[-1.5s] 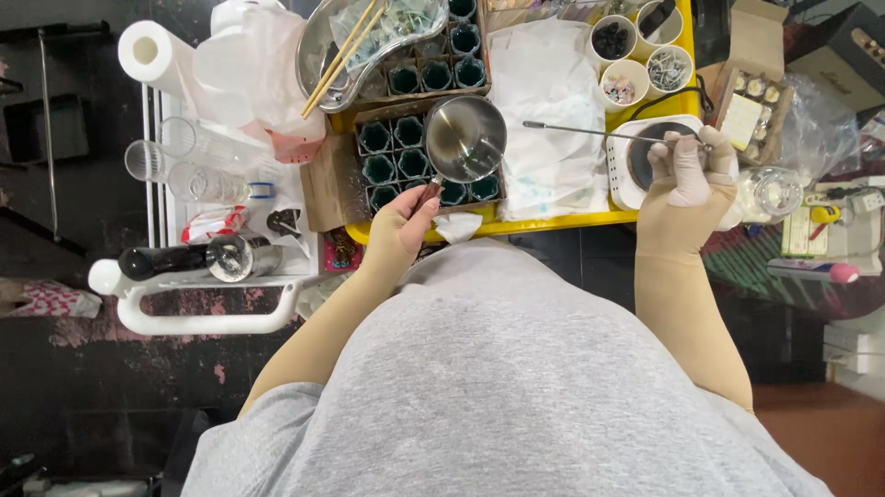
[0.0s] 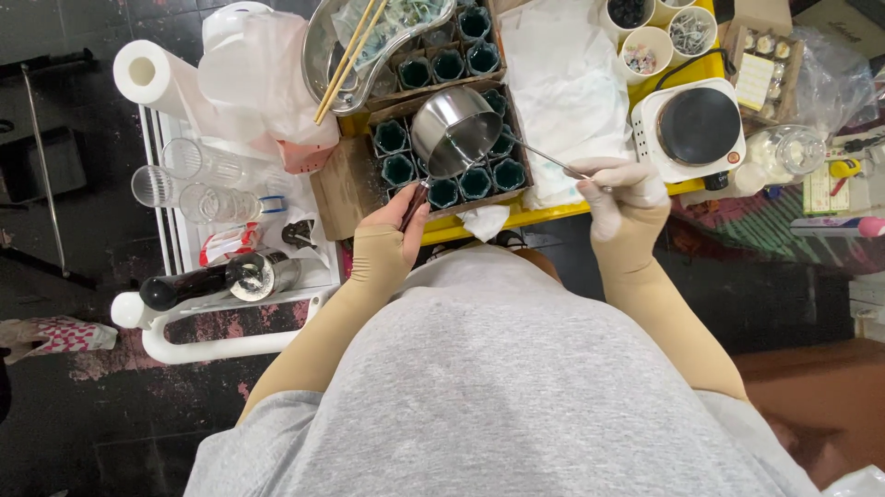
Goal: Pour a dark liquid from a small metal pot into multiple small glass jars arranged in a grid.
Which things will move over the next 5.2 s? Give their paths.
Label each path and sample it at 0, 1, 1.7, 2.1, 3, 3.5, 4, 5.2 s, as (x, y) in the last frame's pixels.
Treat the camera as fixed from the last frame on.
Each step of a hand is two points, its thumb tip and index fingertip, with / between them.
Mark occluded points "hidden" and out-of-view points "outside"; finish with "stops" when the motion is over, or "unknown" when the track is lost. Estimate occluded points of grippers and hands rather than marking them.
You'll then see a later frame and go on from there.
small steel pot with handle: (455, 133) (473, 146) (492, 100) (521, 140) (519, 149) (517, 143) stops
thin metal stirring rod: (546, 157) (553, 175) (581, 131) (584, 185) (583, 194) (577, 188) (578, 191) (575, 199)
left hand: (425, 208)/(419, 184) (423, 208)/(426, 181) (442, 173)/(442, 148) (460, 193)/(468, 168) stops
right hand: (584, 178)/(606, 175) (576, 195)/(592, 193) (614, 160)/(637, 165) (599, 207)/(613, 209) (606, 214)/(619, 214) (596, 209)/(607, 209) (605, 210)/(618, 211) (612, 215)/(626, 217)

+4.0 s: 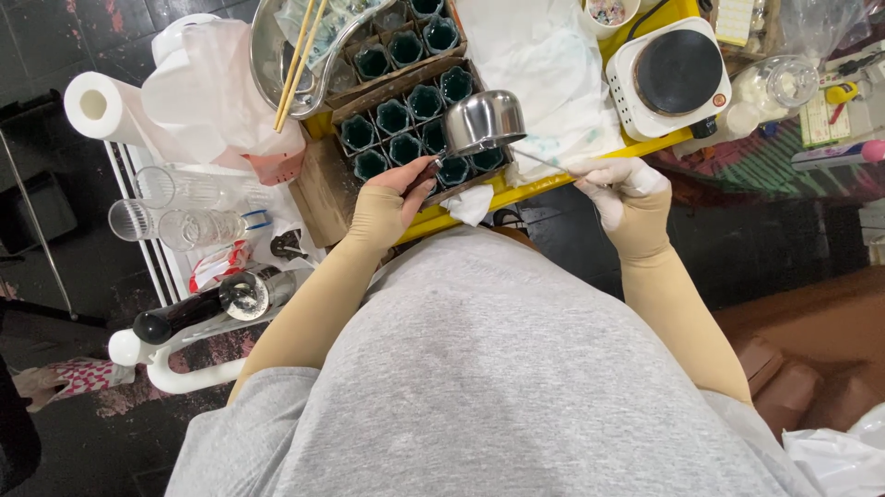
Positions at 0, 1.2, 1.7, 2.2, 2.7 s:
small steel pot with handle: (483, 123) (484, 122) (459, 113) (426, 128) (418, 132)
thin metal stirring rod: (552, 166) (552, 173) (590, 141) (549, 124) (540, 130)
left hand: (430, 184)/(434, 158) (434, 186)/(436, 161) (420, 185)/(422, 166) (399, 201)/(401, 182) (394, 209)/(396, 189)
right hand: (582, 180)/(595, 179) (592, 185)/(605, 185) (639, 159)/(648, 165) (561, 178)/(559, 177) (557, 190)/(545, 184)

